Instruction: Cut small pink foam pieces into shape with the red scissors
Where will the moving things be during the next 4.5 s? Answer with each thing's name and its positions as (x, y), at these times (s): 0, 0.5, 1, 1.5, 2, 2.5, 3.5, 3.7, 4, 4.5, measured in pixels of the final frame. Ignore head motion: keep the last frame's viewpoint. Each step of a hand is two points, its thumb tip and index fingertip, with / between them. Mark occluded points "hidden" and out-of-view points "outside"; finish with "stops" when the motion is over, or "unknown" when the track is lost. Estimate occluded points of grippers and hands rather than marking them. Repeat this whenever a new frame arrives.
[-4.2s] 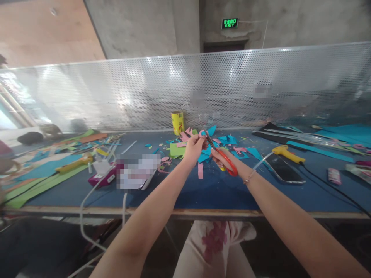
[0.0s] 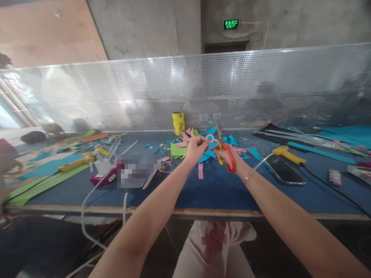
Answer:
small pink foam ring: (210, 138) (214, 142) (215, 143) (214, 141) (218, 148) (217, 149) (214, 142) stops
left hand: (211, 139)/(207, 145) (215, 143)/(209, 148) (215, 145)/(211, 150) (215, 143)/(210, 148) (190, 144)/(191, 142) (184, 145)/(184, 144) (216, 143)/(210, 147) (216, 145)/(208, 142) (215, 147)/(209, 142) (216, 149)/(210, 143)
right hand: (211, 149)/(215, 151) (214, 146)/(218, 145) (214, 147)/(220, 147) (215, 148)/(220, 145) (215, 147)/(220, 146) (214, 150)/(218, 147) (217, 146)/(221, 145) (217, 146)/(221, 145) (218, 149)/(217, 142) (218, 148)/(218, 143)

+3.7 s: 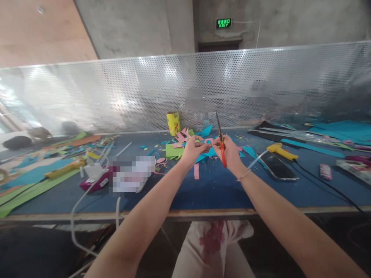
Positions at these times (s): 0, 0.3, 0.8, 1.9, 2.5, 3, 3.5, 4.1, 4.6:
left hand: (211, 145)/(203, 142) (210, 147)/(203, 142) (211, 148)/(205, 143) (211, 149)/(206, 144) (211, 149)/(206, 144) (210, 149)/(206, 143) (208, 144)/(206, 144) (210, 145)/(207, 148) (211, 151)/(209, 150)

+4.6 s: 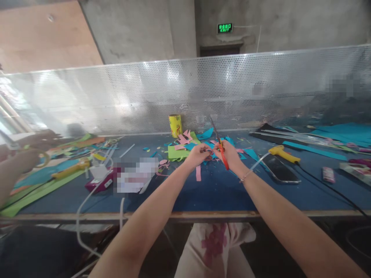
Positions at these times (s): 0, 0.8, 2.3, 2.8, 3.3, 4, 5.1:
small pink foam ring: (211, 151) (203, 145) (195, 138) (198, 138) stops
left hand: (213, 153)/(211, 152) (206, 145)/(202, 146) (198, 137)/(197, 140) (200, 138)/(197, 139) (201, 139)/(200, 138) stops
right hand: (215, 149)/(216, 147) (211, 148)/(216, 153) (209, 152)/(216, 158) (210, 154)/(215, 160) stops

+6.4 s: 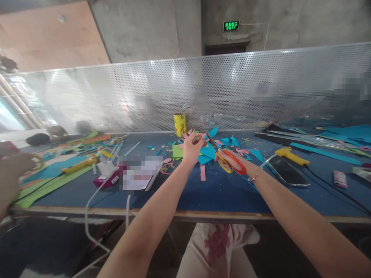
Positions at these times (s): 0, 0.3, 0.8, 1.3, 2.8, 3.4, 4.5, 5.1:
red and yellow scissors: (222, 153) (222, 153) (222, 153) (226, 148) (231, 144) (229, 156) (222, 153) (222, 153)
small pink foam ring: (205, 137) (205, 137) (205, 137) (207, 138) (214, 143) (206, 138) stops
left hand: (206, 138)/(205, 136) (206, 137)/(204, 137) (207, 137)/(202, 139) (208, 138)/(203, 139) (215, 143)/(209, 145) (208, 140)/(203, 141) (208, 141)/(204, 135) (208, 140)/(207, 136)
right hand: (216, 150)/(216, 161) (216, 150)/(218, 161) (214, 151)/(218, 161) (216, 147)/(219, 152) (219, 147)/(223, 145) (216, 154)/(221, 152) (213, 154)/(218, 161) (214, 153)/(217, 161)

